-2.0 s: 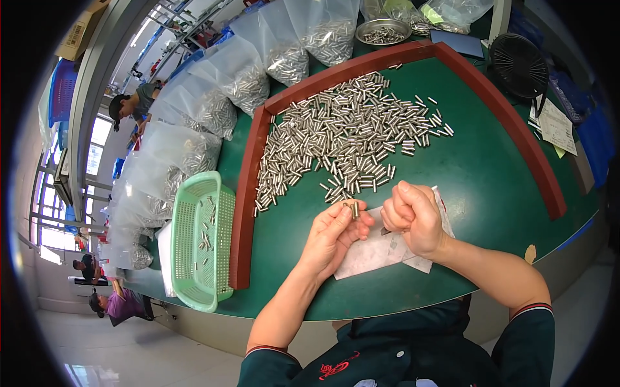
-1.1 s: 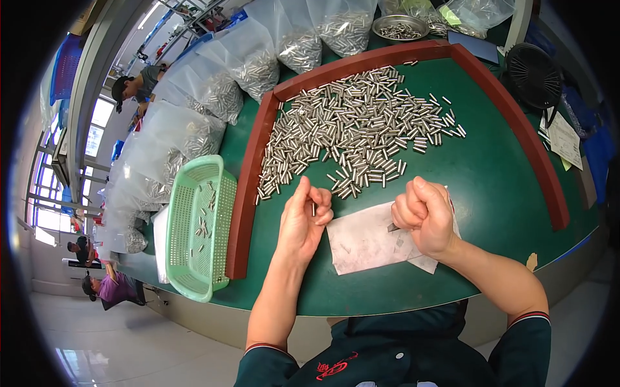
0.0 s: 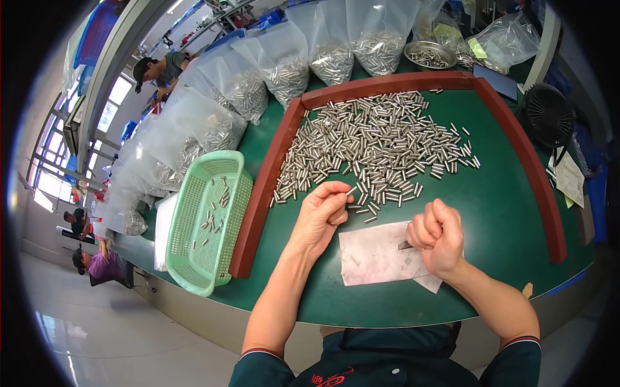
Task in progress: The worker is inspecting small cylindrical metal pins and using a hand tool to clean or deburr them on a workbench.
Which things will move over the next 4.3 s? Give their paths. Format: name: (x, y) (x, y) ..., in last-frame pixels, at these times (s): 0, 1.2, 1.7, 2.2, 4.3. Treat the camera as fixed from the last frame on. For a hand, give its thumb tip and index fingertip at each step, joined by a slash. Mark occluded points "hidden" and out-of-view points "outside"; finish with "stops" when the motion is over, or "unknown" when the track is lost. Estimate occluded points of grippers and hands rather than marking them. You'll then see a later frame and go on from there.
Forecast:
handful of cylindrical metal pins: (347, 194) (334, 205) (337, 205) (327, 209) (350, 204)
left hand: (342, 195)/(341, 191) (352, 201)/(348, 202) (353, 199)/(355, 199) (320, 190)/(339, 195) (347, 202)/(349, 202)

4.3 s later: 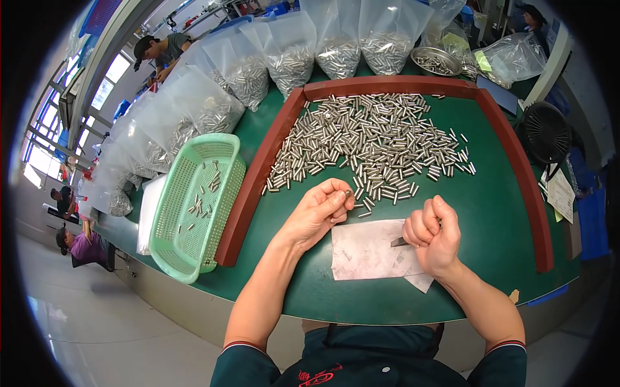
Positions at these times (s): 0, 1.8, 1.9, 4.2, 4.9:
left hand: (344, 193)/(345, 193) (380, 244)/(372, 241) (379, 243)/(372, 240) (351, 207)/(349, 201) (338, 188)/(345, 188)
right hand: (435, 196)/(436, 232) (407, 206)/(411, 240) (402, 204)/(408, 235) (429, 194)/(433, 228) (432, 191)/(435, 228)

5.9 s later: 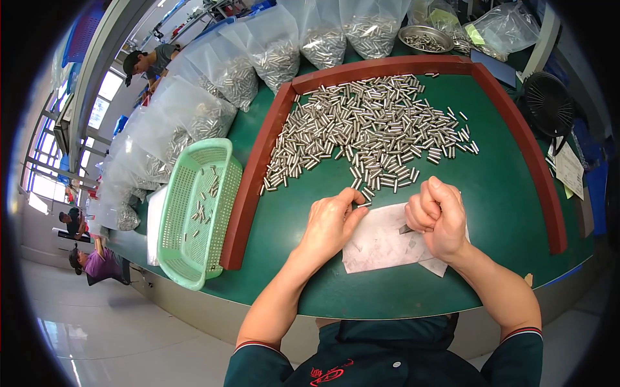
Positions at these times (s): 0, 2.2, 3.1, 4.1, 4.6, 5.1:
handful of cylindrical metal pins: (355, 206) (350, 193) hidden hidden (329, 195) (333, 199)
left hand: (361, 210)/(355, 205) (345, 189)/(351, 189) (339, 186)/(348, 172) (350, 199)/(350, 195) (347, 192)/(349, 186) (355, 200)/(355, 192)

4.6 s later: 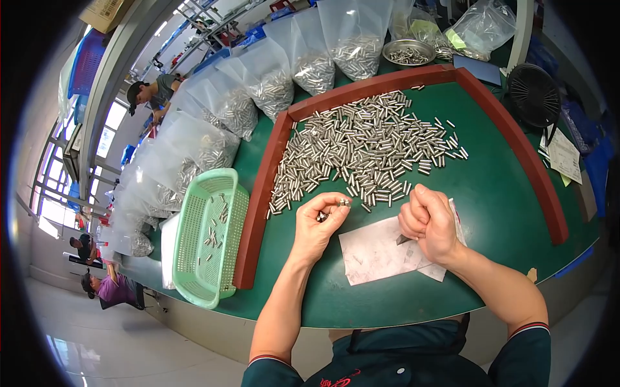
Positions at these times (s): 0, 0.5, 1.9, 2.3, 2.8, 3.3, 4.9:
handful of cylindrical metal pins: (327, 213) (332, 217) (362, 247) (360, 249) (358, 246) (353, 233) hidden
left hand: (344, 209)/(345, 204) (352, 215)/(351, 208) (373, 249)/(374, 242) (374, 249)/(375, 241) (373, 244)/(370, 240) (354, 217)/(362, 228) (265, 193)/(275, 193)

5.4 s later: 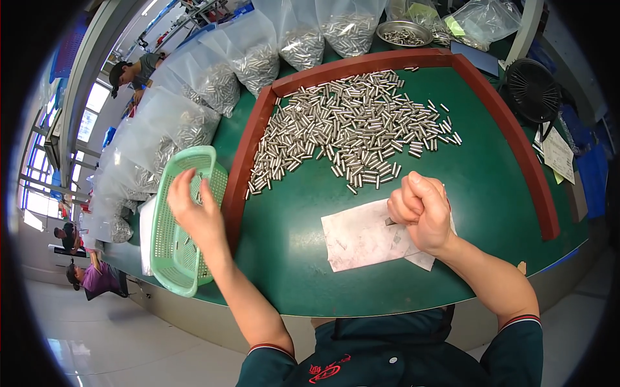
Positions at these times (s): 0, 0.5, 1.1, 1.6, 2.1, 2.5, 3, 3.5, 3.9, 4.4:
small metal deburring tool: (390, 222) (390, 222) (394, 221) (394, 221) (394, 220) (398, 220) (402, 220) (406, 220) (405, 220) hidden
few cylindrical metal pins: hidden (335, 182) (361, 211) (370, 221) (371, 222) (365, 221) (368, 220) (373, 221) stops
left hand: (200, 182)/(190, 172) (325, 183)/(332, 175) (354, 215)/(352, 211) (366, 226)/(362, 220) (367, 227)/(365, 220) (367, 225)/(364, 220) (365, 225)/(363, 220) (369, 227)/(367, 217) (367, 228)/(366, 223) (367, 228)/(367, 223)
right hand: (409, 174)/(421, 210) (408, 175)/(419, 212) (407, 174)/(417, 211) (412, 173)/(419, 214) (407, 173)/(416, 211) (393, 185)/(388, 218) (421, 160)/(428, 201) (413, 167)/(421, 208) (414, 169)/(421, 208) unknown

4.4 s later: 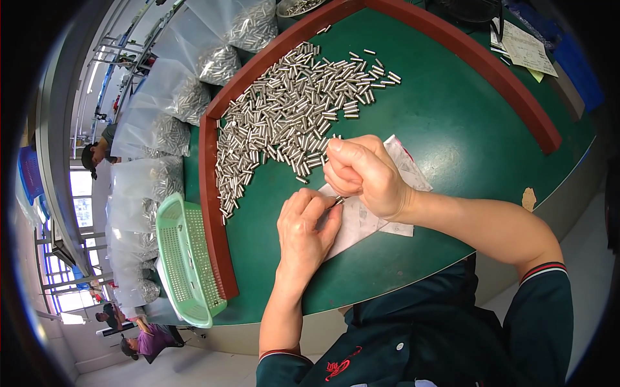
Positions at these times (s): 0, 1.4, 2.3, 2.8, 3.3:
few cylindrical metal pins: (336, 202) (317, 202) (303, 192) (290, 197) hidden
left hand: (334, 210)/(330, 205) (318, 206)/(321, 196) (291, 190)/(312, 182) (276, 188)/(294, 191) (303, 184)/(293, 186)

